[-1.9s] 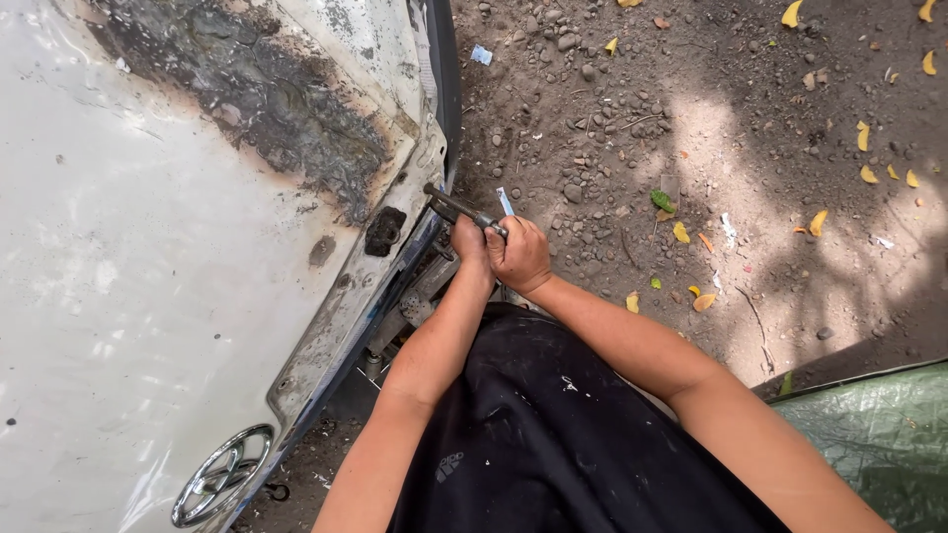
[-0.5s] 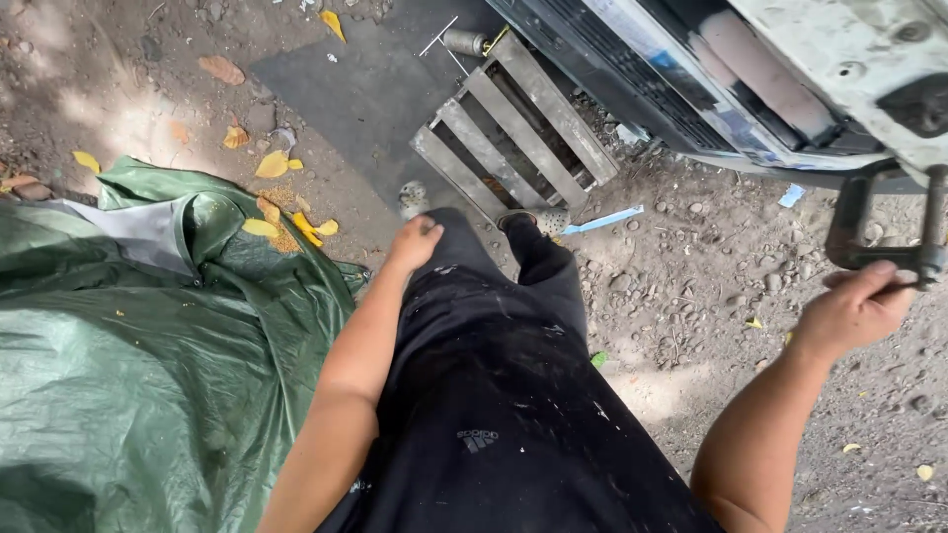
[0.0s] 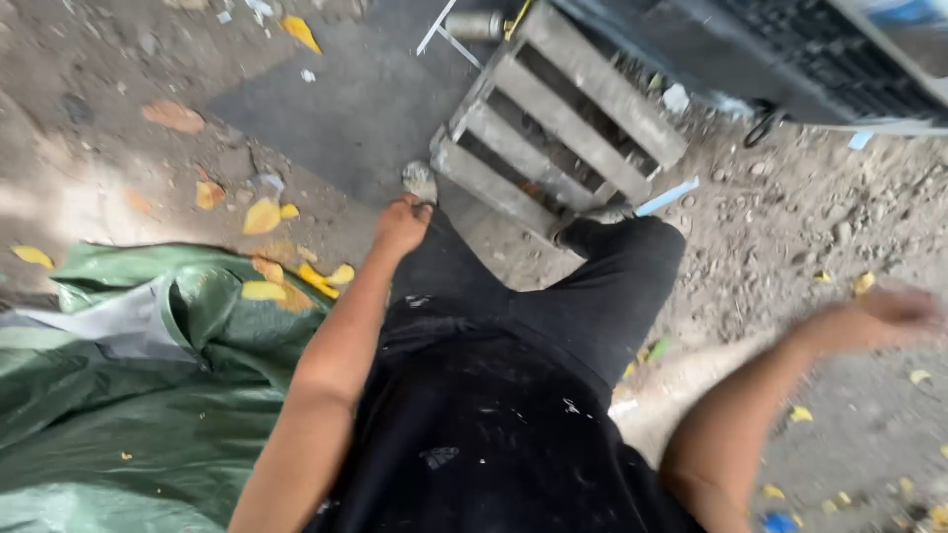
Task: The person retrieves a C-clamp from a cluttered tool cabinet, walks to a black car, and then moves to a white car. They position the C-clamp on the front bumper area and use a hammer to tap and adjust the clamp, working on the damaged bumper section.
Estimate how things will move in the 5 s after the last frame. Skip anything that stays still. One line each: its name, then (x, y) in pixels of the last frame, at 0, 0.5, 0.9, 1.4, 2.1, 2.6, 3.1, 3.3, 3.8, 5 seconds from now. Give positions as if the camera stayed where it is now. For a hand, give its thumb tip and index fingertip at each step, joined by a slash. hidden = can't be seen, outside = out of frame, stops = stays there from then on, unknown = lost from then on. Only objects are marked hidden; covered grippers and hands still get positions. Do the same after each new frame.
slatted wooden stool: (560, 130) (560, 130) (560, 130) (550, 150) (566, 134) (579, 131) (574, 151) (569, 150) (600, 136) (600, 136)
metal bar with chain and hook: hidden hidden hidden hidden hidden hidden (451, 85) (397, 87) (408, 114) outside
left hand: (427, 205)/(416, 197) (397, 233)/(388, 224) (454, 99)/(449, 77) unknown
right hand: (818, 257)/(832, 249) (521, 233)/(520, 230) (510, 164)/(522, 156) (490, 134)/(513, 121) (528, 167)/(543, 153) (534, 168)/(549, 153) (521, 153)/(535, 147) (514, 141)/(531, 134) (436, 194)/(478, 151) outside

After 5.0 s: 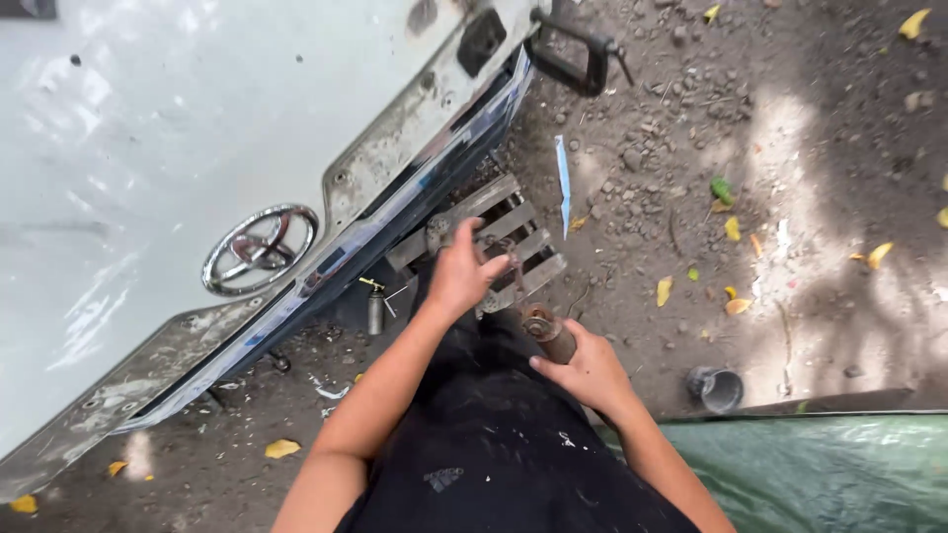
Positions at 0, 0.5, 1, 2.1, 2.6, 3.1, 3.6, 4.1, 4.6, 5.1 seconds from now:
metal bar with chain and hook: (554, 341) (615, 314) (710, 302) (719, 260) (727, 221) (690, 281) (674, 268) (669, 294) (684, 289) (671, 300)
left hand: (505, 256)/(481, 222) (520, 98)/(527, 87) (556, 103)/(534, 90) (511, 59)/(503, 51) (507, 71)/(513, 59) (524, 63)/(534, 81) (528, 65)/(531, 88) (526, 87)/(530, 102) (526, 84)/(530, 103) (528, 68)/(530, 85)
right hand: (534, 360)/(551, 324) (595, 335)/(600, 309) (700, 336)/(685, 304) (703, 285)/(695, 267) (707, 249)/(708, 234) (689, 307)/(699, 291) (663, 293)/(673, 282) (658, 317)/(662, 299) (672, 311)/(677, 298) (661, 317)/(668, 304)

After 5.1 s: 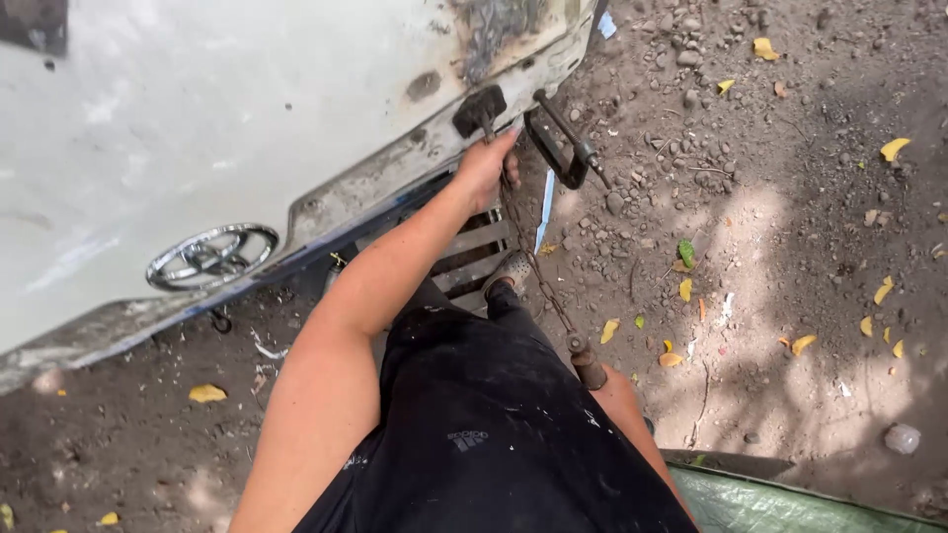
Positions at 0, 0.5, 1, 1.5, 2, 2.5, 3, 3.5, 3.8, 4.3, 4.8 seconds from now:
metal bar with chain and hook: (590, 372) (559, 389) (559, 351) (555, 241) (547, 359) (555, 323) (565, 378) (557, 299) (551, 214) (578, 351) (589, 348)
left hand: (513, 130)/(512, 144) (512, 143)/(507, 153) (510, 136)/(506, 151) (504, 140)/(498, 154) (514, 134)/(509, 154) (510, 137)/(508, 152) (513, 136)/(509, 157) (512, 140)/(505, 159) (507, 140)/(507, 156) (516, 138)/(512, 150) (518, 151)/(514, 157)
right hand: (576, 385)/(587, 373) (552, 396)/(564, 379) (542, 366)/(556, 357) (517, 253)/(533, 245) (540, 374)/(552, 362) (537, 334)/(548, 323) (556, 392)/(570, 378) (537, 314)/(549, 303) (524, 252)/(538, 237) (562, 376)/(574, 362) (574, 363)/(582, 356)

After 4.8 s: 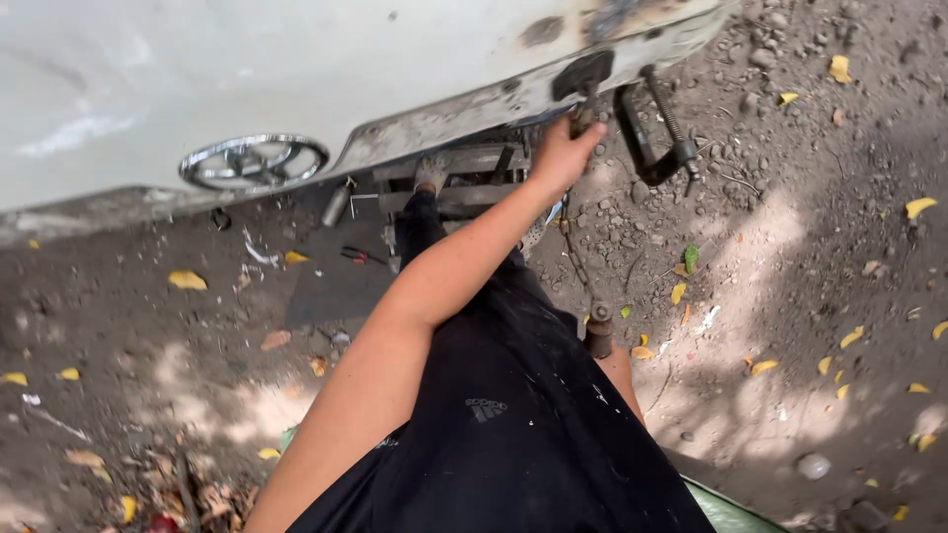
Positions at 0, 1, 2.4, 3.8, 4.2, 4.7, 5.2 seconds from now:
metal bar with chain and hook: (598, 338) (614, 296) (595, 324) (626, 309) (626, 306) (615, 305) (611, 298)
left hand: (596, 123)/(588, 127) (575, 121)/(573, 143) (585, 101)/(575, 117) (577, 130)/(575, 137) (581, 131)/(579, 135) (571, 133)/(575, 139) (580, 98)/(571, 121)
right hand: (580, 349)/(589, 344) (586, 303)/(600, 292) (569, 315)/(578, 312) (615, 325)/(620, 303) (623, 325)/(626, 302) (605, 323)/(618, 293) (597, 315)/(603, 296)

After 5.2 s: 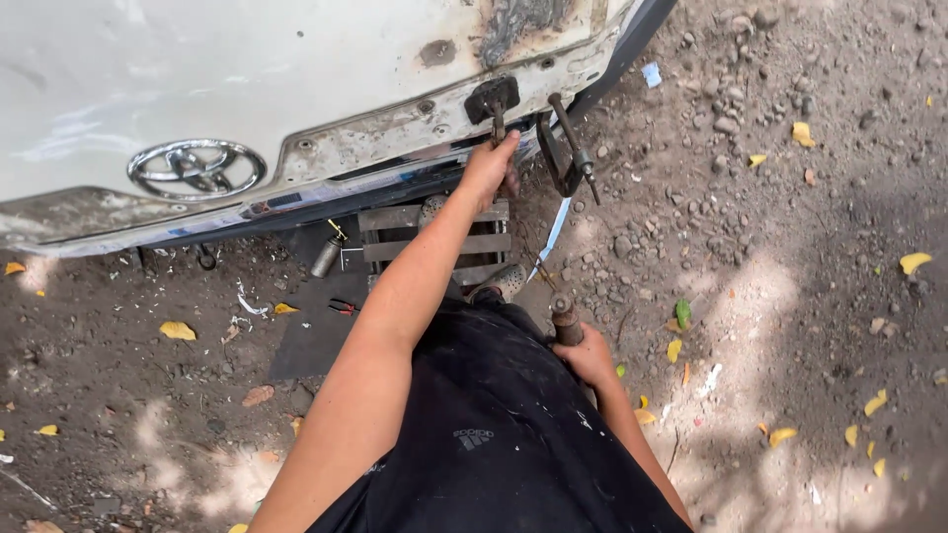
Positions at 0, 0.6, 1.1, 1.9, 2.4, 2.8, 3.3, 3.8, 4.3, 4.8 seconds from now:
metal bar with chain and hook: (569, 330) (552, 366) (545, 256) (552, 369) (567, 336) (556, 357) (535, 327) (518, 332) (522, 317) (525, 285)
left hand: (516, 133)/(512, 155) (530, 147)/(521, 166) (520, 150)/(520, 176) (524, 161)/(526, 168) (507, 175)/(514, 188) (511, 172)/(520, 177) (512, 198)/(509, 184) (436, 391)/(428, 388) (442, 381)/(436, 380) (461, 350)/(453, 346)
right hand: (554, 347)/(562, 329) (539, 377)/(554, 360) (519, 270)/(535, 261) (541, 379)/(555, 367) (553, 353)/(561, 340) (546, 373)/(556, 345) (524, 343)/(529, 325) (502, 331)/(506, 322) (508, 309)/(517, 291) (515, 282)/(516, 280)

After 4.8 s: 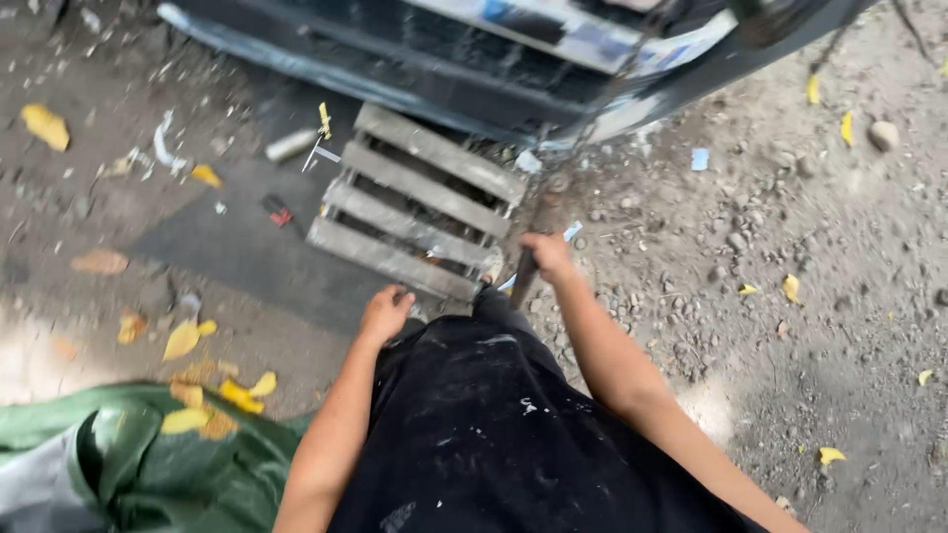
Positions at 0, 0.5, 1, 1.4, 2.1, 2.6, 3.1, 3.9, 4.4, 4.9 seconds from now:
metal bar with chain and hook: (533, 252) (544, 236) (549, 224) (553, 238) (573, 263) (528, 261) (448, 233) (422, 212) (417, 238) (417, 238)
gas canister with brass torch head: (292, 145) (292, 145) (292, 145) (292, 145) (292, 145) (292, 145) hidden hidden hidden (295, 178)
left hand: (415, 292)/(405, 286) outside outside outside (492, 193)/(487, 198) (441, 250)/(433, 257) (386, 227)/(383, 227) (341, 195)/(342, 195) (296, 195)/(293, 199) (286, 211)/(291, 210)
right hand: (524, 242)/(525, 242) (536, 226)/(540, 224) (543, 221)/(549, 209) (554, 246)/(554, 223) (574, 273)/(575, 255) (510, 263)/(513, 245) (418, 211)/(427, 212) (411, 190)/(423, 191) (303, 145)/(320, 146) (300, 192)/(294, 177)

